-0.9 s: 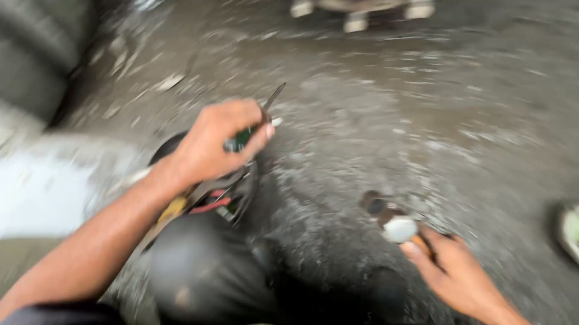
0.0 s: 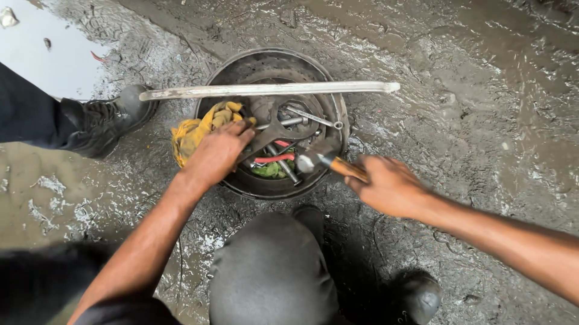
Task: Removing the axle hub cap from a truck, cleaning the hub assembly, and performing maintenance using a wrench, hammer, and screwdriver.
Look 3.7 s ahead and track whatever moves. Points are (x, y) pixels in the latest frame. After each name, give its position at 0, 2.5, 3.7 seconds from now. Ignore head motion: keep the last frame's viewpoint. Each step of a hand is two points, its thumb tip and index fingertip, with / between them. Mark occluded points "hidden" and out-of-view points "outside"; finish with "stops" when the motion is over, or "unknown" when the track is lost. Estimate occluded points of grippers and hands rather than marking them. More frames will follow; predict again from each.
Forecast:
wooden-handled hammer: (338, 165) (298, 176) (298, 176)
large steel hub ring wrench: (270, 135) (270, 117) outside
left hand: (239, 148)/(252, 131) (229, 177)/(215, 178) outside
right hand: (350, 181)/(356, 177) (395, 129)/(397, 123) outside

